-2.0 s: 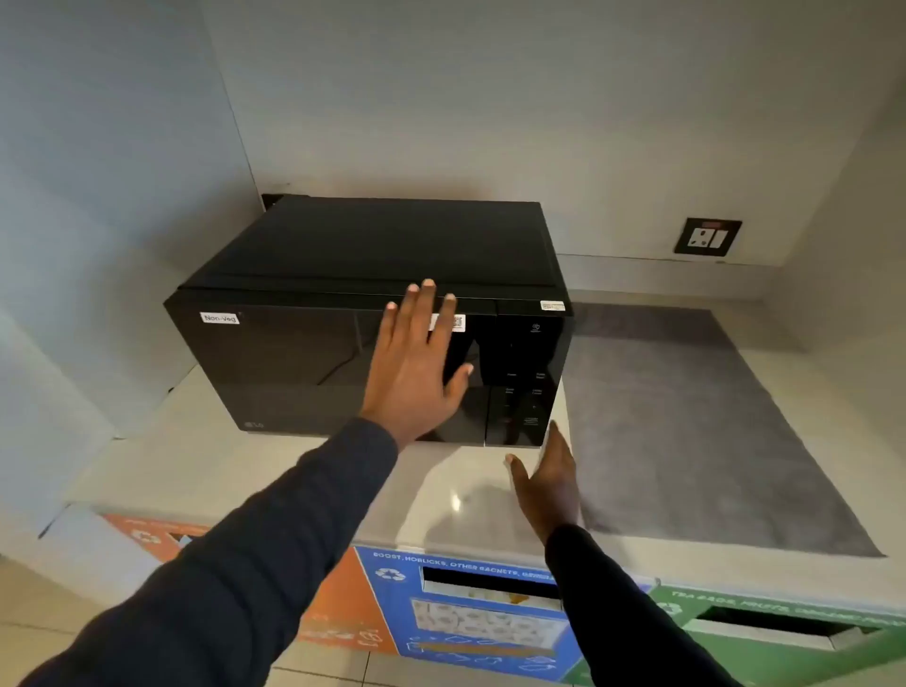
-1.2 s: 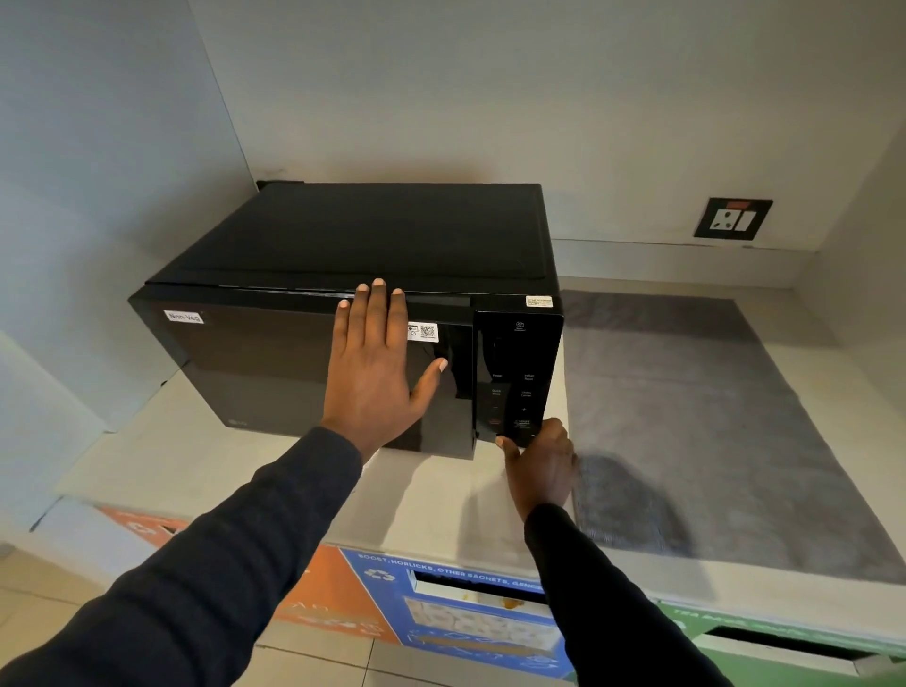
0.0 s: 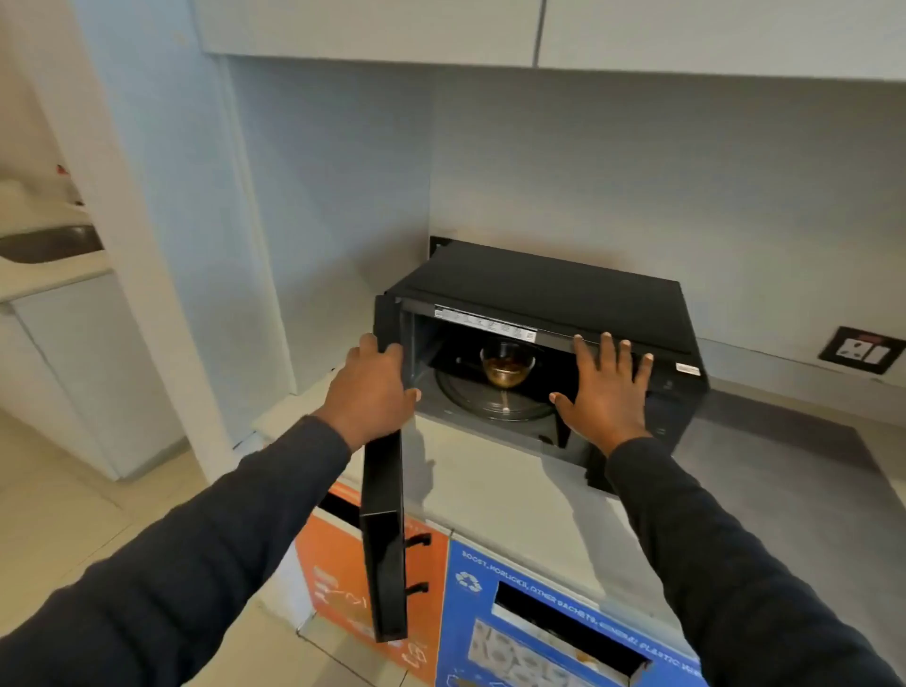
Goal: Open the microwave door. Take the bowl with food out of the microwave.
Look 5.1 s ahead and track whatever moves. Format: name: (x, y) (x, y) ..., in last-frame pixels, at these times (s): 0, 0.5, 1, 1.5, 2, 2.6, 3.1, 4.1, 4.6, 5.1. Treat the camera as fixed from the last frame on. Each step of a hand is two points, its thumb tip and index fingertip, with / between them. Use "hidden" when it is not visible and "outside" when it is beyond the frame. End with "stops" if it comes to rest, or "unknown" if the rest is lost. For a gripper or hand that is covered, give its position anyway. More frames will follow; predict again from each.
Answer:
black microwave door: (384, 470) (309, 445) (306, 439) (304, 441) (285, 433) stops
glass bowl of orange food: (507, 367) (507, 367) (507, 367) (507, 367) (507, 367) (507, 367) (507, 367) (504, 366) (498, 381) (518, 409)
left hand: (417, 392)/(397, 365) (348, 355)/(319, 351) (338, 345)/(306, 351) (346, 355)/(320, 332) (406, 467)/(411, 411) (478, 451)/(446, 411) (489, 424)/(462, 380) (500, 382)/(492, 372) (493, 401)/(491, 365) (494, 423)/(494, 404)
right hand: (553, 393)/(583, 337) (559, 395)/(585, 340) (562, 396)/(587, 341) (562, 398)/(587, 343) (524, 459)/(554, 407) (511, 435)/(554, 407) (502, 416)/(544, 383) (504, 381)/(507, 392) (502, 400)/(514, 371) (537, 426)/(557, 402)

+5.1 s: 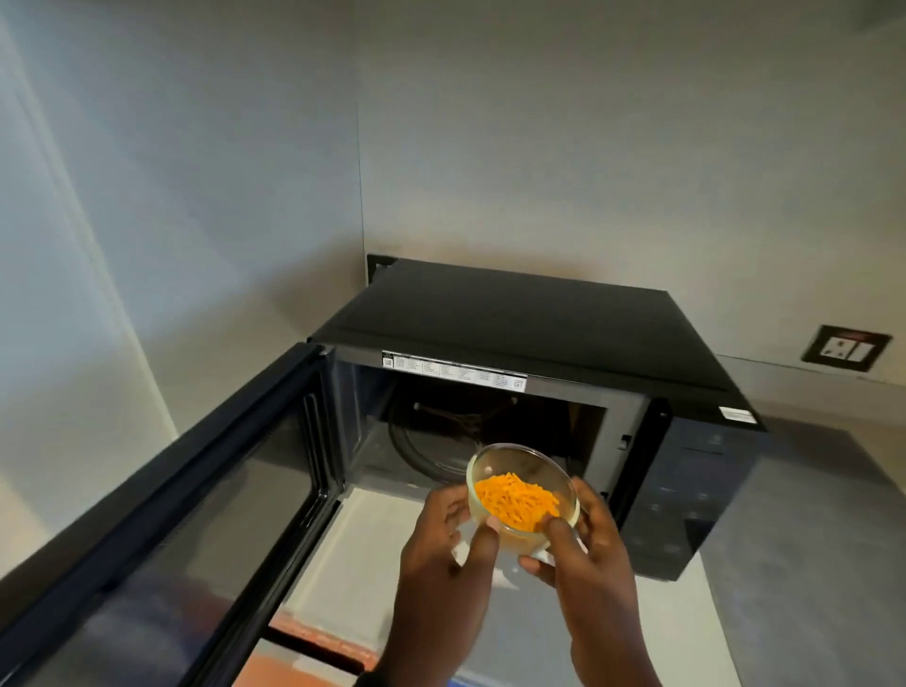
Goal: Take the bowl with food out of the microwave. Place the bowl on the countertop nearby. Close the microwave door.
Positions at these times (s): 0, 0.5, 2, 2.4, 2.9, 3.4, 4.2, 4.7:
black microwave door: (173, 550) (173, 550) (173, 550) (173, 550) (173, 550) (173, 550) (182, 608) (284, 589)
glass bowl of orange food: (521, 497) (688, 594) (860, 532) (846, 528) (841, 533) stops
left hand: (490, 527)/(486, 496) (630, 560)/(635, 567) (840, 539)/(833, 543) (832, 524)/(816, 528) (888, 580)/(897, 601) (726, 509)/(696, 518) (268, 477)/(269, 408) (366, 462)/(324, 391)
right hand: (547, 516)/(569, 474) (743, 593)/(737, 538) (886, 558)/(890, 554) (880, 543)/(869, 541) (903, 555)/outside (725, 431)/(767, 374) (602, 458)/(637, 390) (598, 451)/(637, 387)

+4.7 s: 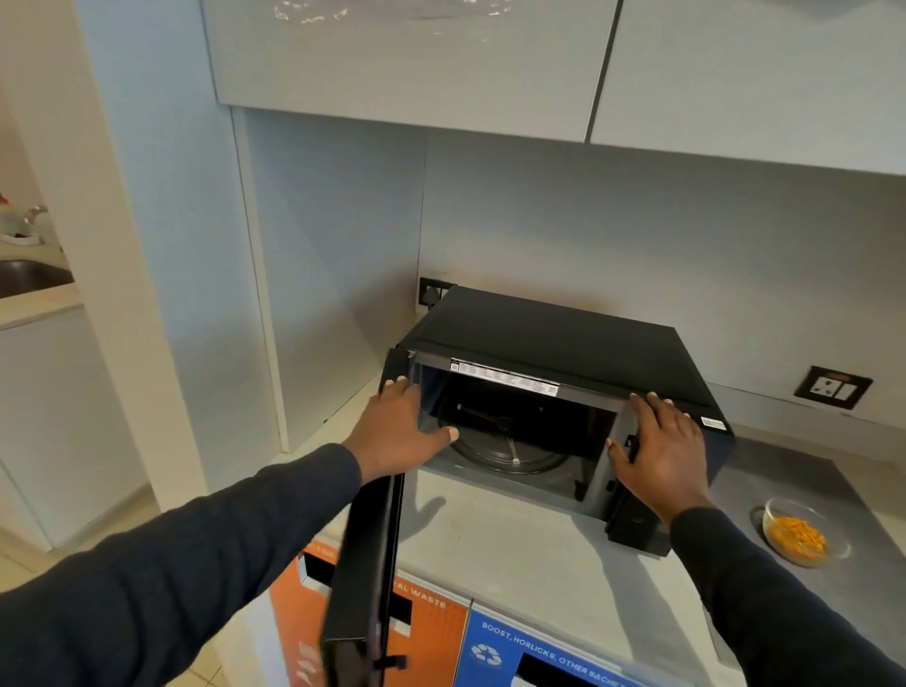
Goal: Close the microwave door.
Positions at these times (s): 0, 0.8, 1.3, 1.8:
black microwave door: (371, 527) (523, 452) (536, 435) (528, 436)
left hand: (456, 429)/(421, 383) (612, 409)/(579, 369) (614, 386)/(581, 357) (602, 380)/(580, 358)
right hand: (609, 442)/(639, 398) (676, 417)/(663, 397) (633, 489)/(692, 493) (627, 479)/(688, 493)

